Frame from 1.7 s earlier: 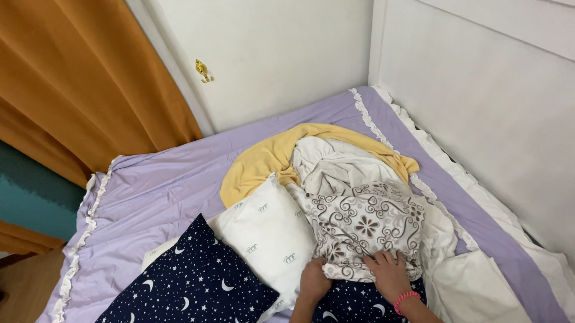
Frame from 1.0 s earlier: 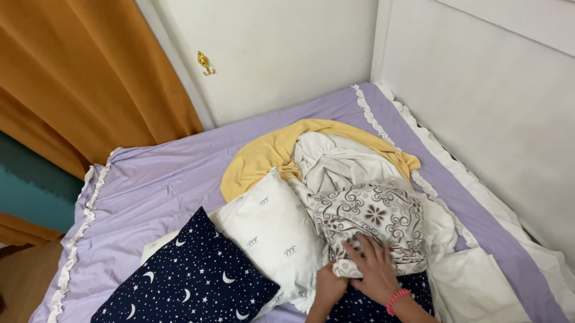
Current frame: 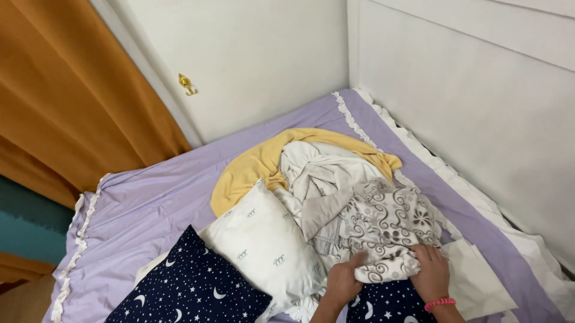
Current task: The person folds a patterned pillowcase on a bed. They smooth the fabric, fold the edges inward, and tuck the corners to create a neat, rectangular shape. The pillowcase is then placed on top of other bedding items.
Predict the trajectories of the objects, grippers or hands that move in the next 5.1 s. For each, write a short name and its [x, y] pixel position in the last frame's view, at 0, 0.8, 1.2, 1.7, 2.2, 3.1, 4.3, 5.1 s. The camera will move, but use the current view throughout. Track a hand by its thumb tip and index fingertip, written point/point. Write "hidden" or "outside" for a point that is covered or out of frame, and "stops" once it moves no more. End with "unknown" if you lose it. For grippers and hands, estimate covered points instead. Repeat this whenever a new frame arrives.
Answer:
brown floral patterned pillowcase: [379, 230] [363, 236] [358, 233] [357, 234] [354, 236] [349, 237] [333, 239] [329, 207]
navy moon-and-star pillow: [388, 296] [374, 306] [370, 306] [370, 304] [368, 307] [373, 307] [357, 304] [352, 288]
left hand: [362, 276]/[364, 254] [350, 299]/[347, 275] [354, 293]/[350, 265] [350, 291]/[349, 275] [359, 292]/[349, 271] [350, 296]/[345, 272] [322, 288]/[326, 268] [319, 218]/[318, 203]
right hand: [411, 261]/[413, 248] [378, 281]/[370, 252] [367, 289]/[358, 259] [376, 281]/[369, 254] [369, 289]/[364, 262] [391, 276]/[383, 255] [370, 277]/[365, 259] [337, 252]/[334, 227]

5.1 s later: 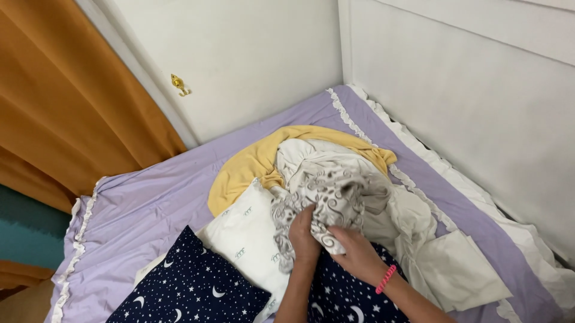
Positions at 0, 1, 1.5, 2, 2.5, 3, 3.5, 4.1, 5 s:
brown floral patterned pillowcase: [323, 208] [323, 207] [325, 205] [324, 210] [326, 208] [329, 213] [335, 219] [345, 226] [350, 229]
navy moon-and-star pillow: [349, 289] [352, 253] [355, 248] [349, 256] [351, 254] [351, 264] [353, 276] [354, 291] [367, 292]
left hand: [314, 220]/[312, 204] [342, 215]/[342, 201] [349, 219]/[340, 210] [336, 225]/[332, 210] [334, 218]/[335, 215] [330, 236]/[322, 220] [328, 271]/[320, 253] [309, 286]/[306, 262] [345, 291]/[317, 275]
right hand: [333, 253]/[330, 229] [354, 244]/[355, 228] [366, 229]/[364, 214] [355, 246]/[355, 228] [359, 248]/[355, 231] [364, 243]/[359, 229] [370, 251]/[359, 228] [377, 271]/[365, 256] [390, 271]/[391, 252]

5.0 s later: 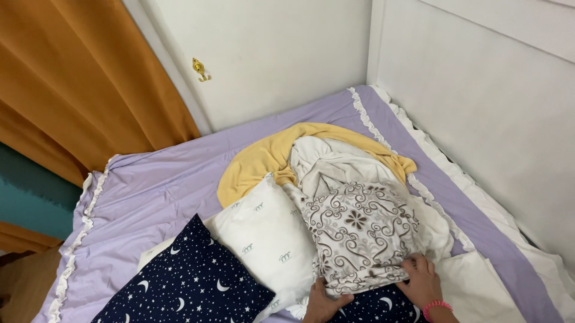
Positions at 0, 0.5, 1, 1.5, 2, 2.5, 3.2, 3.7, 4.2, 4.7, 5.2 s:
brown floral patterned pillowcase: [361, 235] [352, 238] [344, 168] [339, 187] [342, 179] [340, 136] [374, 163] [380, 175] [378, 183] [388, 191] [395, 207]
navy moon-and-star pillow: [373, 301] [371, 297] [344, 240] [338, 248] [348, 244] [312, 204] [349, 220] [330, 223] [334, 232] [338, 249] [349, 267]
left hand: [350, 297]/[322, 277] [335, 281]/[321, 268] [302, 200]/[293, 191] [321, 235]/[297, 211] [327, 216]/[317, 208] [361, 207]/[363, 190] [379, 224]/[366, 200] [371, 219]/[364, 209] [357, 214]/[362, 208] [357, 234]/[361, 216] [361, 244]/[358, 234]
right hand: [398, 283]/[402, 263] [386, 268]/[393, 252] [379, 199]/[386, 183] [374, 228]/[378, 209] [335, 227]/[351, 191] [372, 178]/[366, 172] [388, 204]/[399, 182] [369, 210]/[363, 201] [373, 242]/[375, 219] [384, 251]/[375, 239] [376, 262]/[382, 223]

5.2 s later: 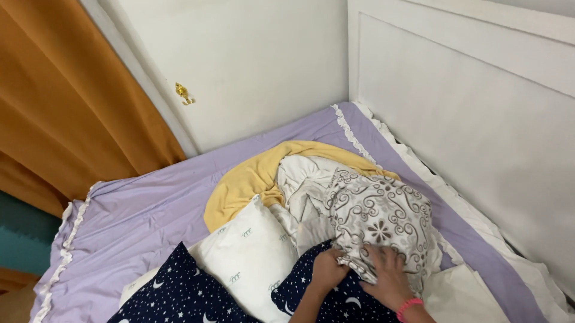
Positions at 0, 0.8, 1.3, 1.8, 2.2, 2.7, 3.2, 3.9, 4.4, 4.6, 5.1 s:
brown floral patterned pillowcase: [381, 226] [330, 190] [336, 233] [335, 233] [333, 230] [329, 227] [326, 224] [329, 237] [325, 219] [327, 189] [316, 203]
navy moon-and-star pillow: [340, 291] [359, 282] [347, 308] [343, 314] [346, 311] [343, 308] [343, 308] [351, 308] [342, 277] [340, 252] [329, 261]
left hand: [350, 266]/[346, 255] [323, 234]/[326, 219] [312, 293]/[313, 277] [322, 280]/[328, 264] [334, 282]/[329, 270] [327, 272]/[328, 258] [324, 273]/[325, 264] [316, 302]/[293, 284] [308, 264]/[300, 250] [303, 226]/[294, 215] [290, 254]/[283, 239]
right hand: [366, 284]/[369, 243] [368, 219]/[364, 213] [356, 284]/[346, 273] [346, 306]/[345, 283] [357, 283]/[346, 271] [355, 283]/[347, 265] [351, 279]/[343, 271] [371, 285]/[379, 241] [365, 240]/[368, 224] [367, 203]/[372, 188] [353, 245]/[347, 227]

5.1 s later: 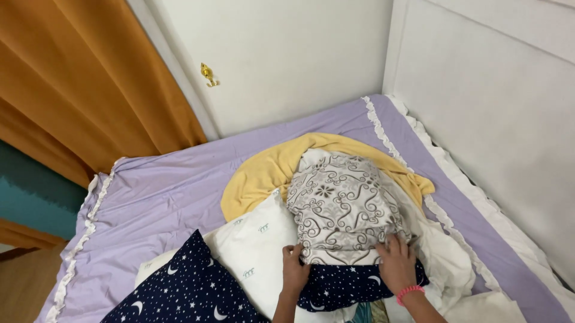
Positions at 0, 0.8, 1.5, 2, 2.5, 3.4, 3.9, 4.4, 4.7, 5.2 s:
brown floral patterned pillowcase: [343, 210] [351, 226] [354, 170] [353, 180] [365, 188] [372, 220] [373, 229] [374, 241] [374, 234] [369, 212]
navy moon-and-star pillow: [352, 276] [357, 299] [353, 251] [367, 257] [374, 265] [373, 299] [380, 318] outside outside [376, 296]
left hand: [310, 262]/[303, 245] [340, 302]/[315, 271] [419, 257]/[416, 240] [395, 258]/[362, 230] [366, 239]/[360, 224] [361, 273]/[361, 251] [349, 291]/[350, 273] outside/[337, 299] [351, 305]/[344, 293] [332, 245]/[325, 242]
right hand: [381, 262]/[375, 241] [400, 293]/[398, 266] [352, 253]/[365, 220] [427, 240]/[424, 229] [384, 239]/[381, 221] [396, 298]/[389, 274] [370, 300]/[375, 255] [394, 303]/[381, 282] [389, 306]/[380, 271] [398, 266]/[391, 247]

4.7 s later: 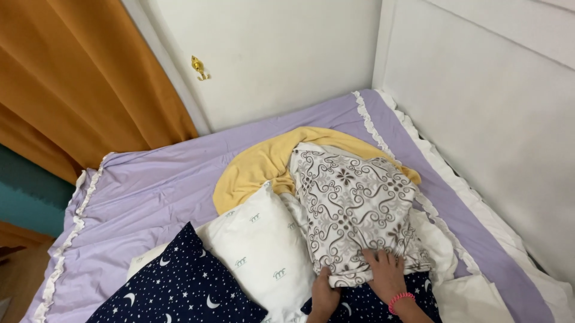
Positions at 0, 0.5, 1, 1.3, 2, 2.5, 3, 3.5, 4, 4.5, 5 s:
brown floral patterned pillowcase: [359, 215] [353, 193] [345, 211] [330, 196] [338, 197] [351, 212] [350, 221] [361, 215] [355, 222] [358, 228] [352, 228]
navy moon-and-star pillow: [368, 296] [360, 270] [351, 285] [330, 261] [331, 263] [347, 285] [340, 299] [359, 292] [369, 306] [367, 311] [366, 313]
left hand: [338, 282]/[332, 272] [320, 225]/[313, 222] [322, 256]/[298, 244] [364, 247]/[324, 221] [357, 234]/[356, 221] [328, 275]/[326, 267] [304, 271]/[281, 258] [341, 266]/[341, 263] [315, 260]/[327, 255] [299, 279]/[316, 279] [331, 292]/[318, 287]
right hand: [373, 280]/[365, 249] [380, 241]/[373, 224] [384, 289]/[386, 276] [364, 237]/[367, 222] [371, 244]/[369, 218] [379, 282]/[378, 254] [356, 301]/[350, 287] [362, 264]/[359, 259] [337, 304]/[333, 275] [343, 303]/[341, 285] [346, 316]/[336, 278]

